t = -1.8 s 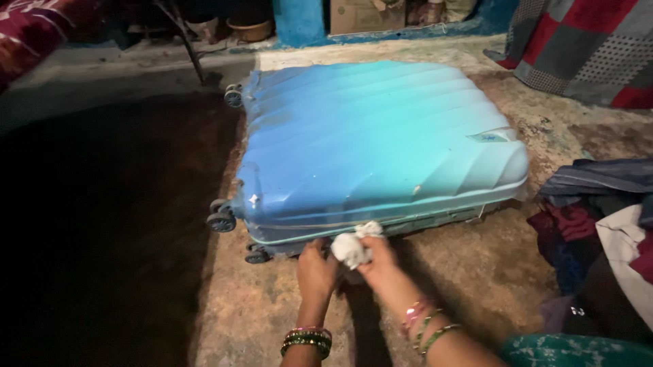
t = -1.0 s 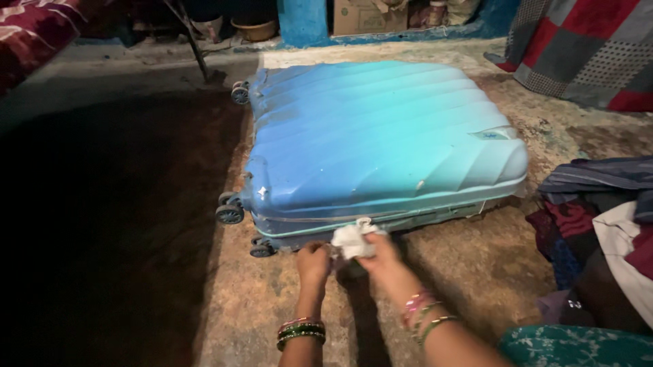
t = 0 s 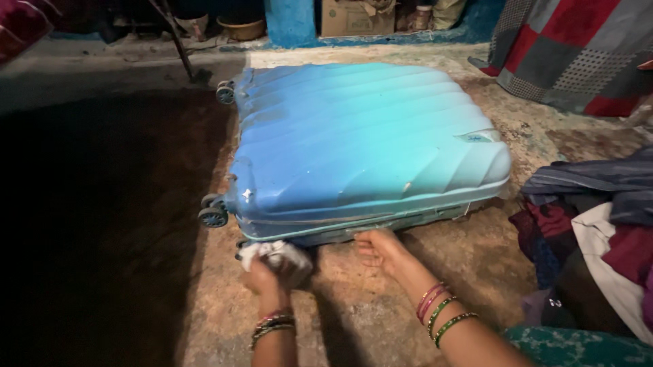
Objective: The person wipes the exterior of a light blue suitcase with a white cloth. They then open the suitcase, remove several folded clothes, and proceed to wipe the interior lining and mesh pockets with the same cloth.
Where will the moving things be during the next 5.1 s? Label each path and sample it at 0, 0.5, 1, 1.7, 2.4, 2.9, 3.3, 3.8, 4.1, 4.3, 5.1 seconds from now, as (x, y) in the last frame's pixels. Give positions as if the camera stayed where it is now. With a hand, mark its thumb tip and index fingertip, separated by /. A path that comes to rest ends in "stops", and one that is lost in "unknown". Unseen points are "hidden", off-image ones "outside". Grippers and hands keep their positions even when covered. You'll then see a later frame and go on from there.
white cloth: (276, 259) (280, 255) (306, 248) (281, 256) (264, 258) (259, 255) (295, 231) (237, 226) (290, 196) (268, 189) (256, 169)
left hand: (260, 250)/(258, 250) (268, 247)/(268, 249) (300, 241)/(298, 239) (278, 247)/(274, 244) (268, 248)/(264, 248) (264, 243)/(254, 244) (313, 230)/(296, 222) (249, 221)/(225, 220) (310, 216)/(304, 189) (284, 206)/(271, 180) (268, 159)/(270, 144)
right hand: (358, 236)/(356, 237) (352, 236)/(350, 237) (351, 237)/(348, 238) (349, 237)/(347, 238) (354, 236)/(350, 237) (354, 237)/(351, 238) (347, 239)/(346, 237) (345, 225)/(338, 222) (333, 180)/(329, 156) (326, 193)/(330, 158) (340, 199)/(332, 162)

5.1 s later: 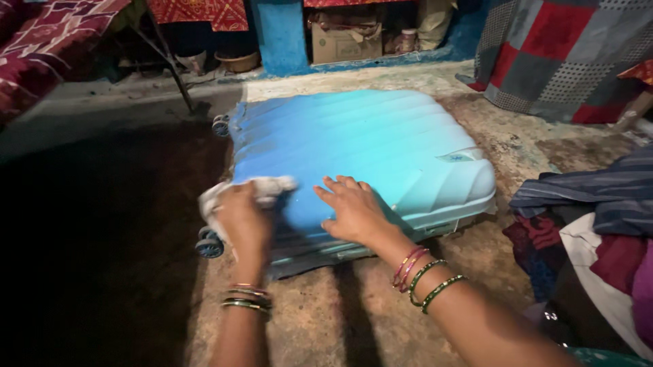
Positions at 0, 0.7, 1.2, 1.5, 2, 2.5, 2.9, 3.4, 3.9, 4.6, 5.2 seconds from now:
white cloth: (243, 200) (234, 189) (264, 189) (314, 191) (370, 179) (282, 199) (414, 177) (332, 194) (373, 167) (397, 153) (423, 150)
left hand: (255, 189)/(255, 175) (243, 193)/(240, 181) (279, 190)/(266, 188) (307, 157)/(317, 163) (262, 203)/(252, 185) (263, 209)/(252, 186) (264, 204)/(251, 186) (271, 202)/(249, 186) (324, 179)/(309, 162) (327, 174)/(315, 158) (325, 174)/(318, 156)
right hand: (328, 224)/(318, 188) (323, 226)/(312, 188) (325, 226)/(323, 180) (316, 216)/(314, 164) (374, 173)/(378, 152) (290, 219)/(276, 188) (417, 170)/(408, 154) (331, 209)/(326, 191) (370, 180)/(366, 155) (388, 157)/(387, 146) (420, 149)/(418, 137)

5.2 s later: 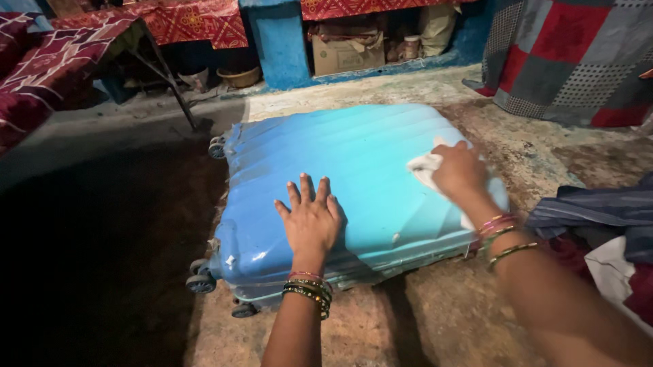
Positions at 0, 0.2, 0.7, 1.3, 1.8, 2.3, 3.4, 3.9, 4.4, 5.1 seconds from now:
white cloth: (434, 169) (362, 183) (442, 157) (382, 163) (343, 184) (426, 154) (313, 188) (314, 200) (333, 185) (323, 181)
left hand: (330, 198)/(322, 178) (331, 198)/(323, 177) (314, 191)/(295, 172) (301, 193)/(293, 176) (303, 195)/(296, 178) (303, 195)/(295, 179) (278, 184)/(267, 173) (327, 210)/(309, 197) (361, 191)/(345, 182) (355, 181)/(334, 174)
right hand: (430, 168)/(428, 155) (344, 194)/(348, 173) (442, 156)/(441, 140) (394, 161)/(381, 149) (320, 187)/(324, 179) (430, 156)/(426, 146) (304, 208)/(295, 175) (357, 183)/(352, 175) (365, 167)/(363, 151) (361, 171)/(361, 156)

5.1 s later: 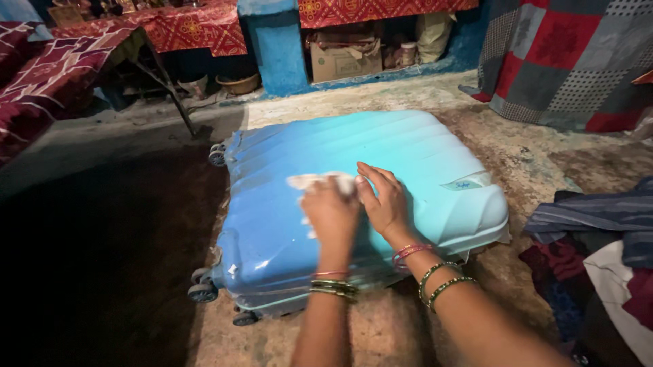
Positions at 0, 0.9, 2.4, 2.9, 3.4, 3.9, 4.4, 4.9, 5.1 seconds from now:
white cloth: (323, 190) (340, 187) (358, 183) (326, 169) (338, 172) (376, 140) (403, 141) (410, 144) (410, 146)
left hand: (355, 189)/(334, 182) (368, 199)/(353, 192) (368, 195)/(356, 184) (347, 178)/(330, 170) (311, 159)/(303, 150) (303, 171)/(294, 156) stops
right hand: (361, 179)/(361, 165) (366, 177)/(367, 163) (378, 172)/(381, 154) (375, 171)/(381, 153) (329, 199)/(323, 170) (381, 151)/(375, 145) (410, 148)/(406, 135) (417, 152)/(415, 135) (418, 155)/(416, 138)

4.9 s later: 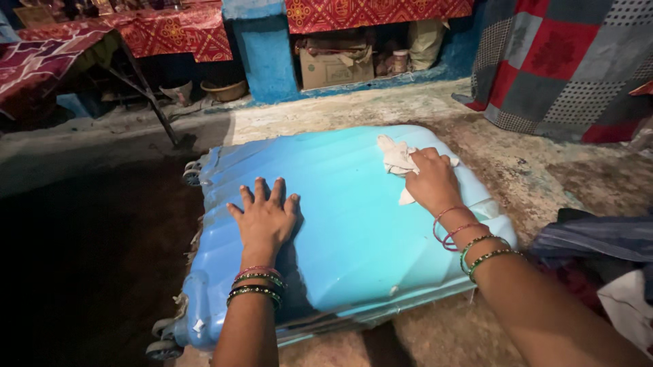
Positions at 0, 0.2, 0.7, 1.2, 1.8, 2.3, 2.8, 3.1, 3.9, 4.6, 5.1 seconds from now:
white cloth: (405, 163) (406, 165) (356, 190) (437, 160) (368, 152) (328, 158) (406, 137) (318, 154) (317, 161) (274, 148) (321, 137)
left hand: (294, 198)/(278, 180) (294, 197)/(278, 179) (294, 196)/(278, 178) (292, 194)/(276, 177) (297, 184)/(278, 169) (297, 182)/(279, 168) (297, 183)/(279, 166) (297, 183)/(279, 167) (288, 174)/(270, 154) (270, 158)/(264, 149) (331, 154)/(327, 150)
right hand: (413, 173)/(410, 153) (414, 176)/(412, 157) (370, 201)/(360, 189) (455, 167)/(449, 154) (390, 158)/(379, 147) (313, 168)/(311, 158) (412, 143)/(410, 137) (317, 159)/(310, 149) (295, 174)/(292, 151) (347, 149)/(350, 142) (343, 150)/(347, 138)

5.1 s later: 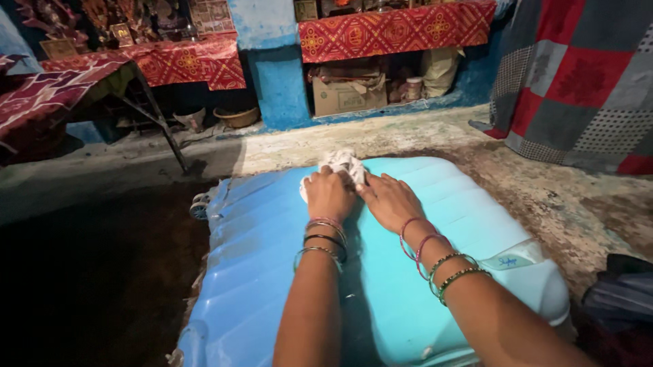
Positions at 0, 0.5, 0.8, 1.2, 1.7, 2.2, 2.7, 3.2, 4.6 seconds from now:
white cloth: (337, 173) (256, 181) (326, 180) (244, 196) (293, 228) (357, 245) (367, 279) (391, 280) (464, 275)
left hand: (348, 191)/(343, 187) (266, 190)/(264, 183) (341, 192)/(339, 184) (255, 215)/(251, 211) (288, 264)/(280, 240) (389, 264)/(385, 243) (351, 276)/(329, 249) (335, 297)/(315, 270) (328, 307)/(312, 279)
right hand: (361, 190)/(365, 176) (359, 194)/(369, 180) (360, 193)/(368, 178) (360, 192)/(370, 178) (369, 178)/(372, 171) (376, 176)/(368, 170) (381, 292)/(371, 266) (378, 301)/(388, 281) (460, 273)/(462, 252)

